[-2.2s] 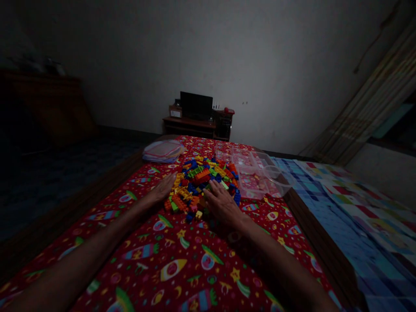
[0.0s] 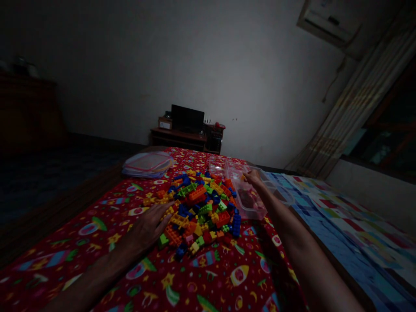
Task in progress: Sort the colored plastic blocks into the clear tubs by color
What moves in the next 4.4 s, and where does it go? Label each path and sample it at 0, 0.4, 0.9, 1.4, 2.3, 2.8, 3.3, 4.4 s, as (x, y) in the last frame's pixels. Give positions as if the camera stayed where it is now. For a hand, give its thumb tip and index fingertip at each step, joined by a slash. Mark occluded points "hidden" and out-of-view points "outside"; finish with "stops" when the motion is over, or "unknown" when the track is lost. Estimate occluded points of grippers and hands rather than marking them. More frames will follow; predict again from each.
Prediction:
yellow block: (244, 178) (233, 174) stops
long orange block: (197, 194) (197, 194) (193, 197) (215, 186) (227, 160) hidden hidden hidden
long yellow block: hidden hidden hidden hidden (216, 189) (216, 189) (215, 187) (244, 184)
left hand: (171, 215)/(176, 205) (170, 214)/(175, 206) (170, 207)/(173, 198) (193, 187)/(194, 180) (184, 190)/(190, 184) (185, 190)/(190, 184) (185, 190)/(190, 183) (184, 189)/(184, 182)
right hand: (243, 171)/(243, 177) (213, 180)/(213, 190) (200, 197)/(195, 198) (219, 178)/(214, 182) (229, 162)/(228, 166) (228, 176)/(228, 183) (222, 191)/(219, 192) (242, 172)/(238, 169)

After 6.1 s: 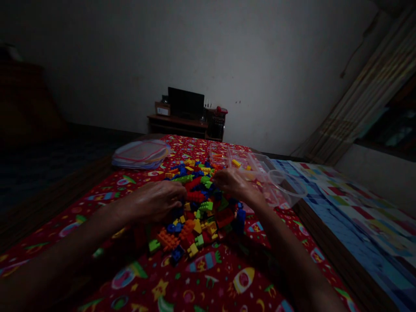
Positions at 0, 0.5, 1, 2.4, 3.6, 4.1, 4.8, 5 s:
long red block: (192, 184) (193, 184) (200, 181) (249, 190) (249, 190) hidden hidden hidden
long red block: (196, 197) hidden hidden (195, 182) (249, 179) (254, 192) stops
small red block: hidden hidden hidden hidden hidden hidden (217, 166) (241, 172)
left hand: (180, 202)/(183, 202) (177, 188)/(180, 188) (192, 190)/(189, 188) (189, 177)/(188, 177) (181, 196)/(181, 191) (182, 190)/(181, 192) (181, 186)/(187, 176) (182, 185)/(187, 176)
right hand: (214, 182)/(216, 188) (203, 190)/(204, 191) (214, 181)/(207, 180) (252, 172)/(256, 181) (253, 179)/(253, 177) (209, 167)/(208, 171) (219, 167)/(215, 167) (247, 172)/(244, 171)

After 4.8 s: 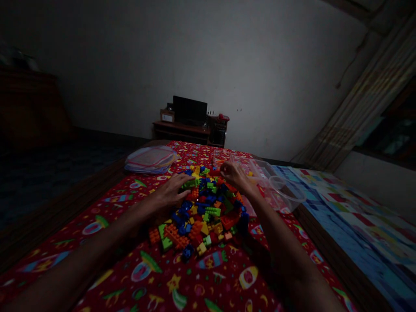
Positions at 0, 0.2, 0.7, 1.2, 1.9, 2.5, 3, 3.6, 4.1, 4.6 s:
small red block: (222, 172) (244, 177) hidden hidden hidden hidden hidden hidden hidden hidden
left hand: (189, 190)/(194, 180) (190, 189)/(194, 181) (219, 222)/(228, 217) (203, 200)/(204, 200) (202, 193)/(207, 180) (208, 188)/(203, 175) (209, 197)/(207, 196) (195, 200)/(194, 200) (192, 194)/(192, 193) (191, 191)/(192, 178)
right hand: (223, 172)/(220, 172) (249, 177)/(246, 176) (260, 181)/(258, 181) (237, 195)/(238, 198) (236, 182)/(232, 176) (239, 180)/(233, 177) (236, 185)/(234, 181) (236, 196)/(233, 198) (233, 196)/(230, 196) (232, 190)/(228, 183)

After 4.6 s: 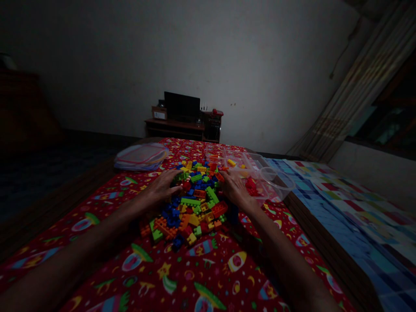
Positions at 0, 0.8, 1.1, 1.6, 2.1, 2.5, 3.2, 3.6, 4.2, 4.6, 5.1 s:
small green block: hidden hidden (210, 190) (214, 175) (257, 158) hidden hidden hidden hidden hidden hidden
long green block: hidden hidden (195, 178) (194, 187) (195, 187) (196, 188) (232, 157) (258, 156) (256, 171) stops
small green block: hidden hidden hidden hidden hidden hidden hidden hidden hidden (204, 170) (248, 157)
left hand: (182, 186)/(183, 173) (190, 180)/(189, 176) (197, 185)/(195, 181) (193, 190)/(194, 184) (192, 191)/(192, 185) (194, 190)/(193, 184) (189, 177)/(189, 178) (186, 176)/(187, 178) (174, 175)/(178, 173) (176, 180)/(179, 173) (175, 179)/(180, 173)
right hand: (222, 183)/(219, 176) (221, 182)/(218, 183) (213, 195)/(213, 191) (218, 177)/(215, 180) (258, 159)/(258, 160) (226, 162)/(224, 161) (233, 162)/(236, 164) (260, 159)/(261, 157) (206, 170)/(206, 174) (203, 173)/(201, 172) (247, 156)/(249, 157)

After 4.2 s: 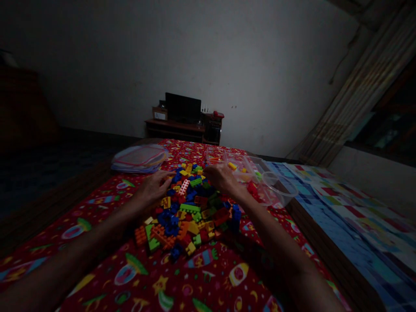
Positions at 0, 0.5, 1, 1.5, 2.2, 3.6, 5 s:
small green block: hidden (205, 174) (250, 161) hidden hidden hidden hidden
left hand: (174, 179)/(177, 176) (175, 183)/(179, 176) (174, 183)/(179, 176) (174, 183)/(179, 176) (174, 183)/(179, 177) (209, 173)/(207, 159) unknown
right hand: (207, 174)/(207, 178) (203, 177)/(201, 176) (249, 160)/(251, 161) (259, 159)/(261, 157) (222, 186)/(224, 184) (230, 169)/(230, 177) (208, 174)/(209, 184)

